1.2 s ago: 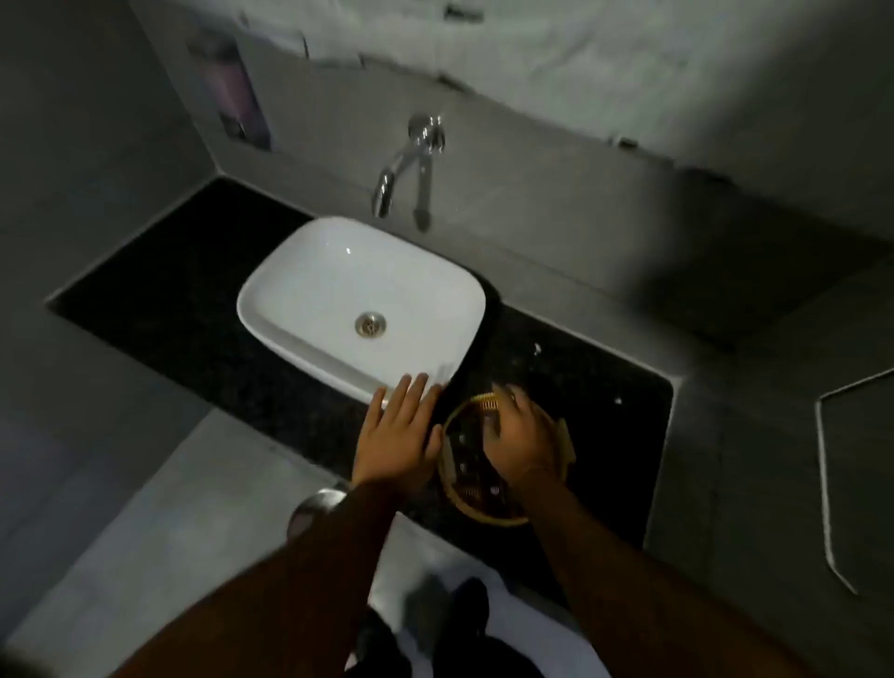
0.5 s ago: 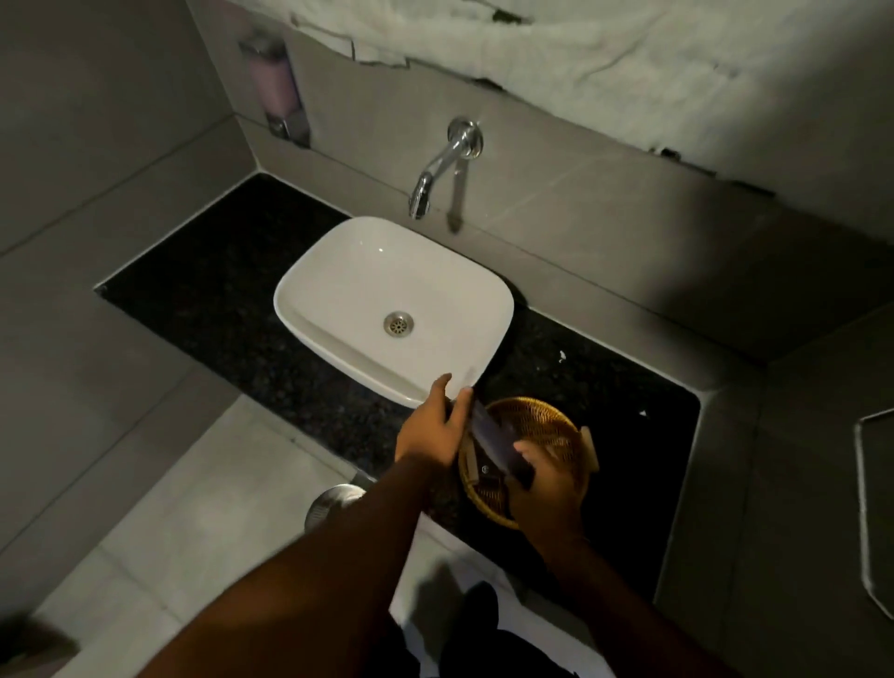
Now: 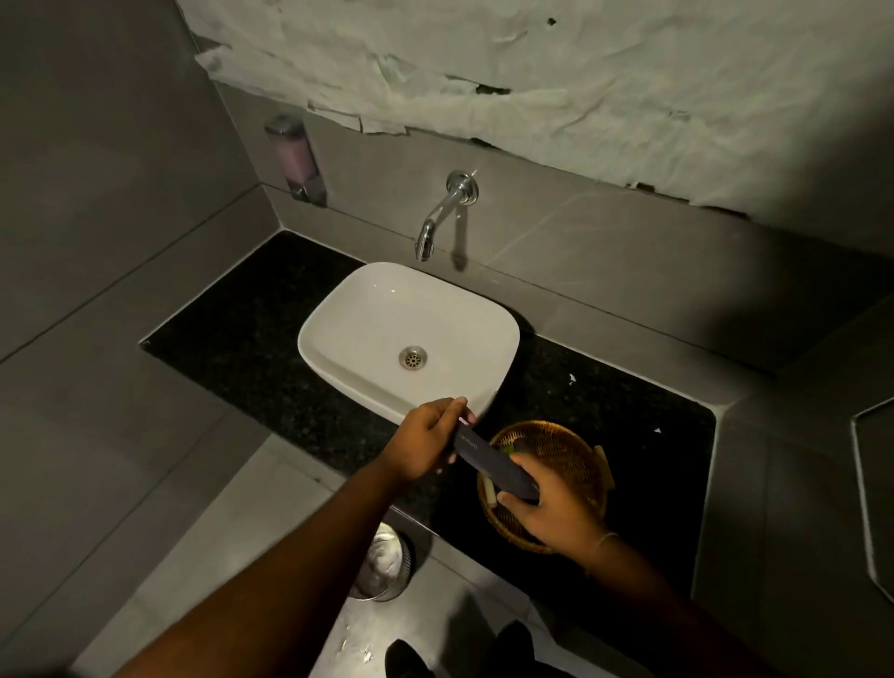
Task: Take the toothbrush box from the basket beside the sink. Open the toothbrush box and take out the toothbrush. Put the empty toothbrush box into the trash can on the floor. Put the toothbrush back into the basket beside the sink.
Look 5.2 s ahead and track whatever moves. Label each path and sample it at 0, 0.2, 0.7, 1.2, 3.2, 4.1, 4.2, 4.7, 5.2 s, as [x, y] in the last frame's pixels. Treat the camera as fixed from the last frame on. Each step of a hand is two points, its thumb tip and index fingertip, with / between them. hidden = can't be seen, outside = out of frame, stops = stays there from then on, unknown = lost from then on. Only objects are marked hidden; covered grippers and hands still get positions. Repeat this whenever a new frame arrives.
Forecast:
dark toothbrush box: [496, 463] [491, 459] [487, 440] [489, 491] [358, 536] hidden hidden hidden hidden
white toothbrush: hidden hidden hidden hidden [490, 562] [558, 473] [556, 472] [545, 463] [562, 481]
small toothpaste tube: hidden hidden hidden hidden [529, 582] [595, 482] [601, 477] [582, 479] [577, 482]
left hand: [460, 398]/[469, 427] [442, 384]/[462, 407] [496, 443]/[499, 431] [483, 528]/[514, 469] [386, 577]/[399, 589] [558, 468]/[562, 480] [558, 468]/[559, 478] [547, 457]/[549, 469] [562, 478]/[557, 473]
right hand: [499, 500]/[497, 469] [489, 491]/[488, 468] [518, 428]/[491, 445] [495, 464]/[486, 468] [528, 535]/[532, 563] [594, 479]/[591, 487] [599, 474]/[596, 485] [579, 485]/[580, 495] [581, 489]/[589, 503]

